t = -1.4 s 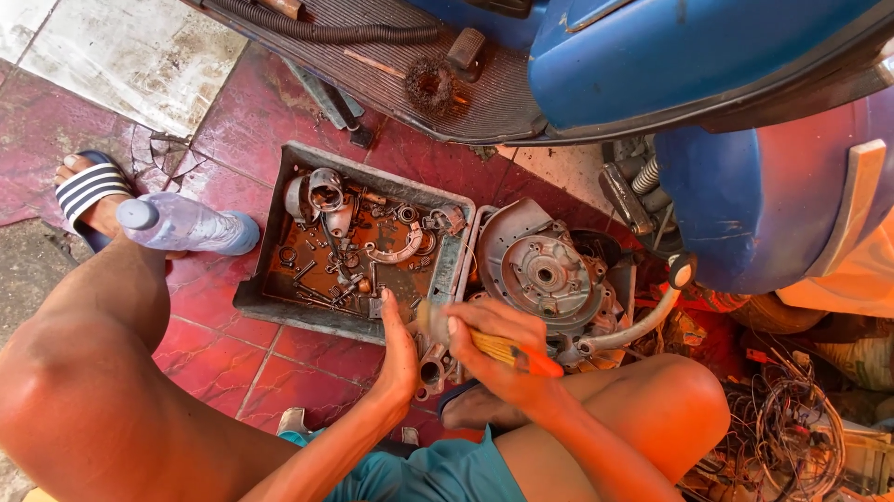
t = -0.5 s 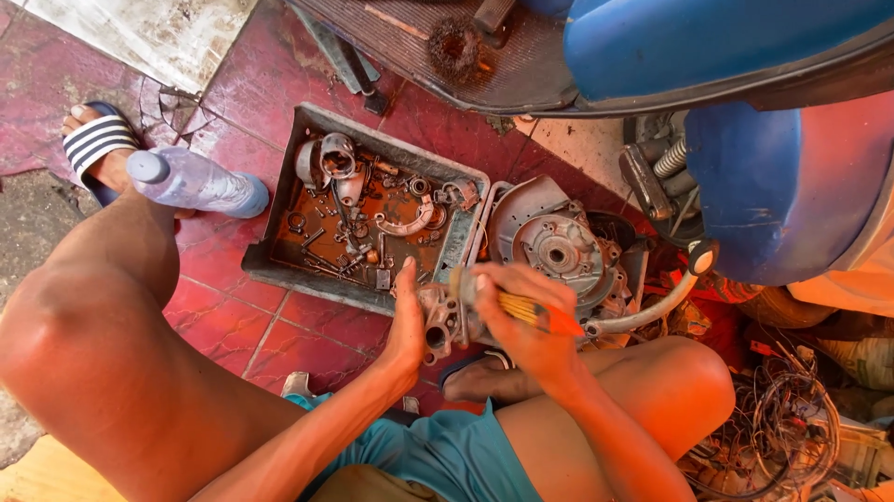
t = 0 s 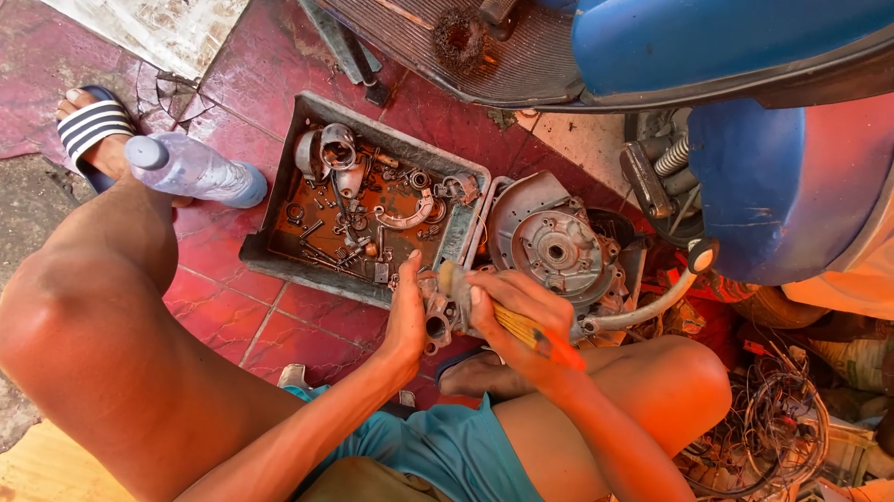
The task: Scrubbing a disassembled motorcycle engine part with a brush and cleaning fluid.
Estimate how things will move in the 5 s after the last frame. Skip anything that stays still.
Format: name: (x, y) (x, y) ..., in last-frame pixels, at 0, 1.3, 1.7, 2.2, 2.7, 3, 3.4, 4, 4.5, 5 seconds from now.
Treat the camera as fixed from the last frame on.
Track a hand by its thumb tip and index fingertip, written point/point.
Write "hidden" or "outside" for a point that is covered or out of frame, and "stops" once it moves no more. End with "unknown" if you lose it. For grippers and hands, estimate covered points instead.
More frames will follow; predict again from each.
paintbrush with yellow handle and orange tip: (508, 318) (516, 336) (501, 326) (500, 318) (497, 318) (503, 324) (493, 317) (491, 316) (489, 311) (493, 300)
small grey metal engine part with round ports: (441, 310) (441, 293) (436, 288) (427, 285) (430, 295) (430, 296) (433, 297) stops
left hand: (425, 245)/(436, 259) (443, 241)/(441, 242) (420, 247)/(428, 245) (417, 241)/(420, 234) (422, 251)/(428, 244) (422, 250)/(427, 243) (420, 254)/(430, 247) stops
right hand: (476, 291)/(466, 283) (476, 306)/(465, 297) (463, 307)/(449, 302) (462, 308)/(451, 302) (464, 290)/(448, 283) (466, 298)/(450, 289) (456, 291)/(442, 286) (457, 287)/(441, 284) (459, 293)/(443, 292) (465, 288)/(451, 281)

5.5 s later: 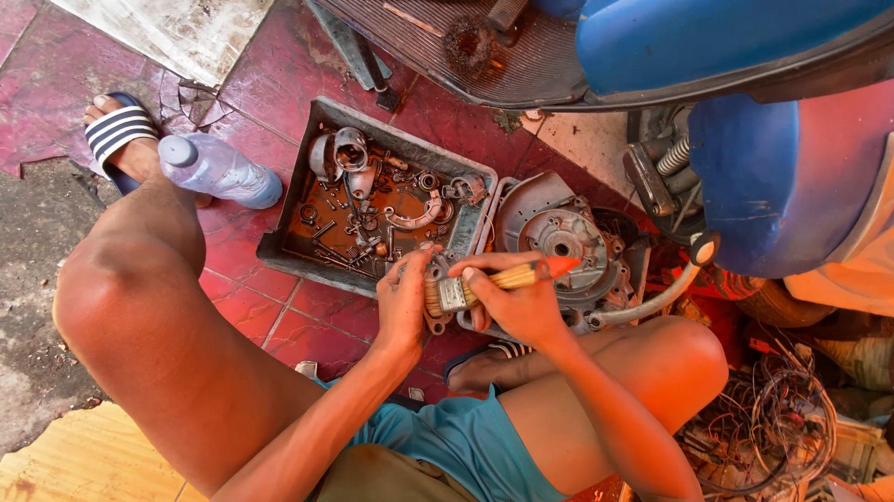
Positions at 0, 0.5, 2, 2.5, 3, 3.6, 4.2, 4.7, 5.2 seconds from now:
paintbrush with yellow handle and orange tip: (500, 282) (499, 293) (497, 323) (489, 324) (503, 304) (495, 289) (506, 321) (474, 356) (479, 343)
left hand: (434, 246)/(441, 242) (424, 248)/(432, 244) (419, 252)/(430, 246) (422, 247)/(432, 245) (416, 239)/(420, 245) (432, 250)/(419, 250) (431, 249)/(420, 252) (417, 247)/(421, 248) (424, 242)/(428, 244)
right hand: (474, 280)/(457, 271) (468, 277)/(452, 273) (462, 298)/(446, 295) (463, 296)/(448, 290) (472, 283)/(455, 278) (471, 284)/(450, 274) (468, 293)/(453, 281) (450, 317)/(433, 302) (451, 304)/(434, 292)

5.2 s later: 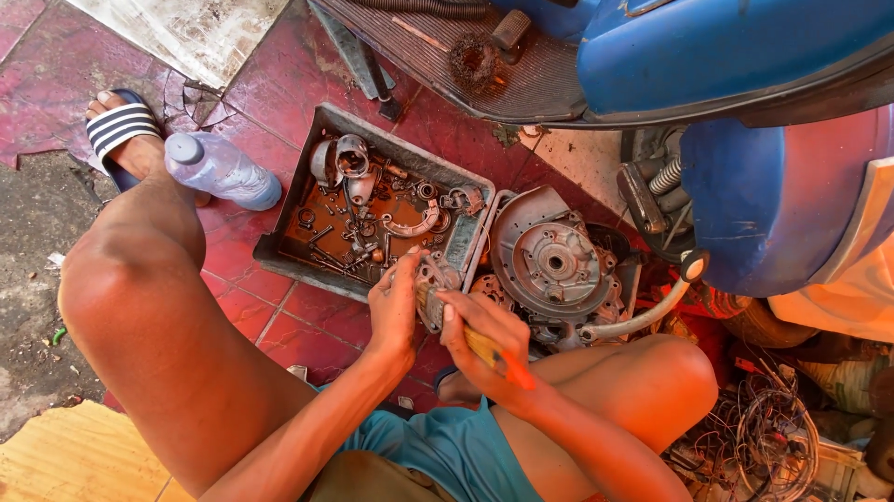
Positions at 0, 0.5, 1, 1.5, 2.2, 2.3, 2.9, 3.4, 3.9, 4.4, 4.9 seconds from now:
paintbrush with yellow handle and orange tip: (478, 343) (486, 326) (499, 319) (505, 294) (498, 311) (498, 322) (508, 309) (522, 302) (542, 287) (546, 271) (539, 274)
left hand: (427, 244)/(430, 246) (424, 247)/(419, 253) (421, 254)/(420, 256) (429, 253)/(436, 250) (424, 256)/(436, 251) (429, 258)/(439, 251) (424, 262)/(437, 252) (418, 259)/(430, 251) (411, 253)/(429, 245) (419, 264)/(438, 251) (422, 267)/(440, 253)
right hand: (452, 304)/(436, 292) (449, 299)/(435, 293) (466, 297)/(446, 292) (478, 273)/(460, 265) (468, 284)/(451, 272) (480, 281)/(459, 269) (480, 279)/(463, 273) (499, 272)/(483, 264) (513, 257)/(494, 249) (528, 245)/(508, 234) (520, 245)/(501, 238)

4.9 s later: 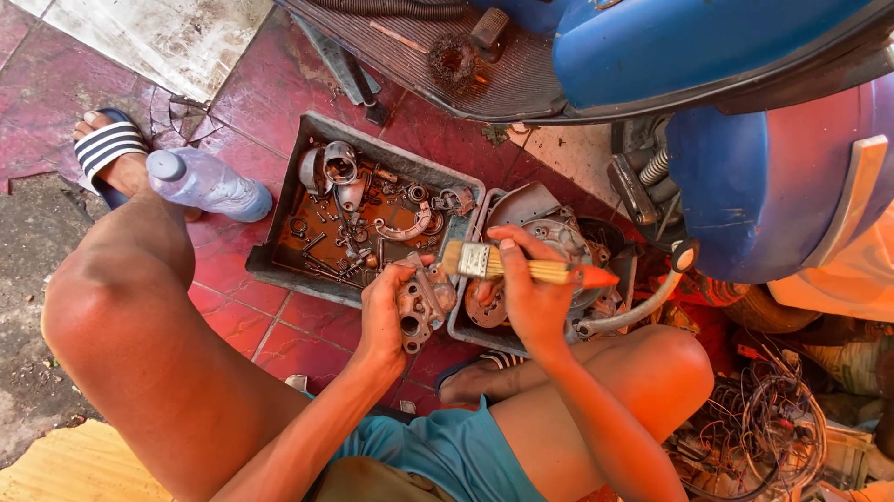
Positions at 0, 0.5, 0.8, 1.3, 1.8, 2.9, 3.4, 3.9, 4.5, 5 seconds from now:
paintbrush with yellow handle and orange tip: (528, 269) (535, 249) (530, 257) (539, 265) (541, 282) (500, 363) (494, 333) (480, 361) (466, 380) (473, 366)
small grey metal engine part with round ports: (423, 303) (422, 299) (416, 300) (416, 299) (410, 292) (405, 287) (395, 278) (395, 278) stops
left hand: (413, 268)/(430, 254) (404, 269)/(428, 247) (398, 267)/(425, 247) (390, 272)/(423, 254) (380, 261)/(420, 241) (362, 264)/(403, 235) (348, 262)/(384, 229) (344, 258)/(388, 235) (346, 254)/(386, 235) (346, 255)/(393, 242)
right hand: (508, 242)/(488, 236) (516, 226)/(501, 215) (514, 232)/(494, 224) (509, 250)/(493, 252) (506, 263)/(494, 273) (465, 338)/(448, 334) (464, 306)/(451, 307) (450, 343)/(428, 335) (434, 359)/(421, 346) (436, 355)/(425, 333)

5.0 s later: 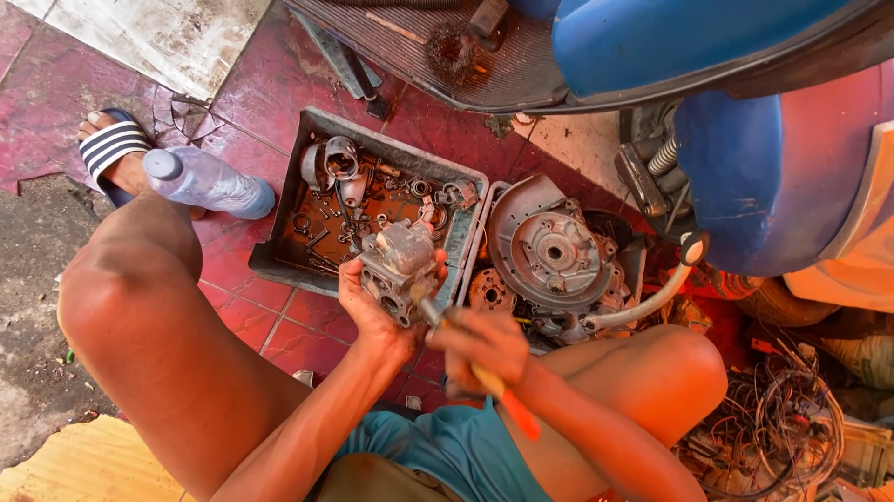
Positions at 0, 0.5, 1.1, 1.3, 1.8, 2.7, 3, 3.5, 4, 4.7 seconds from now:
paintbrush with yellow handle and orange tip: (478, 365) (488, 348) (503, 352) (486, 340) (483, 329) (489, 304) (473, 329) (447, 343) (436, 356) (455, 368)
small grey metal engine part with round ports: (398, 269) (400, 271) (409, 282) (424, 289) (429, 292) (431, 291) (435, 273) (429, 270) (422, 258) (408, 251)
left hand: (349, 253)/(397, 240) (355, 258)/(392, 231) (362, 260)/(399, 229) (394, 260)/(418, 244) (393, 254)/(428, 257) (409, 254)/(435, 257) (415, 242)/(424, 251) (401, 244)/(411, 253) (393, 243)/(403, 250) (378, 234)/(396, 242)
right hand: (439, 354)/(428, 332) (462, 321)/(436, 333) (476, 331)/(456, 323) (455, 316)/(434, 313) (453, 305)/(436, 302) (463, 278)/(445, 276) (447, 307)/(428, 300) (424, 317)/(406, 312) (415, 336)/(407, 325) (435, 340)/(424, 332)

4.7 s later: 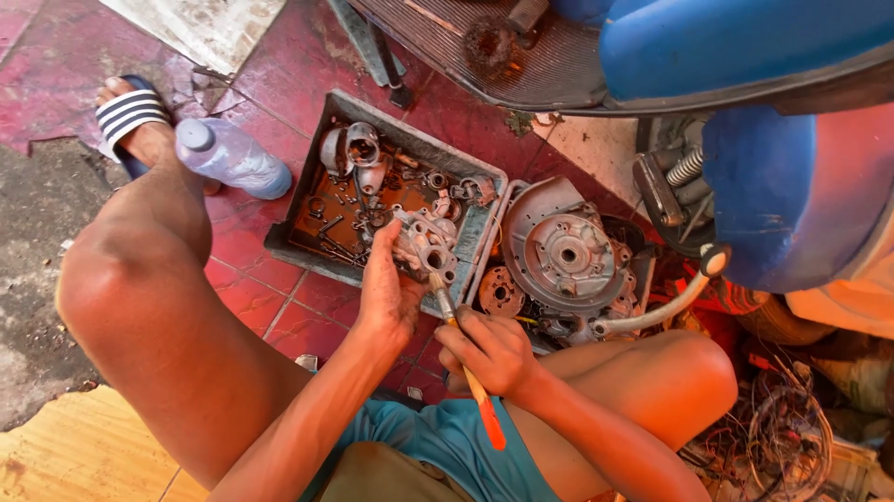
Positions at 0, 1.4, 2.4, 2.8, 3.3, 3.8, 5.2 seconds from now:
paintbrush with yellow handle and orange tip: (469, 365) (496, 354) (509, 330) (523, 301) (479, 290) (487, 268) (472, 263)
small grey metal engine part with round ports: (425, 244) (411, 243) (410, 249) (417, 249) (434, 252) (440, 260) (447, 309)
left hand: (397, 225)/(413, 235) (376, 217)/(406, 225) (365, 231)/(411, 215) (377, 229)/(406, 221) (408, 234)/(419, 234) (399, 234)/(426, 237) (431, 261)/(454, 273)
right hand: (451, 336)/(441, 327) (477, 326)/(458, 324) (482, 293)/(463, 301) (507, 276)/(486, 240) (424, 313)/(473, 218) (435, 278)/(448, 229) (447, 294)/(451, 267)

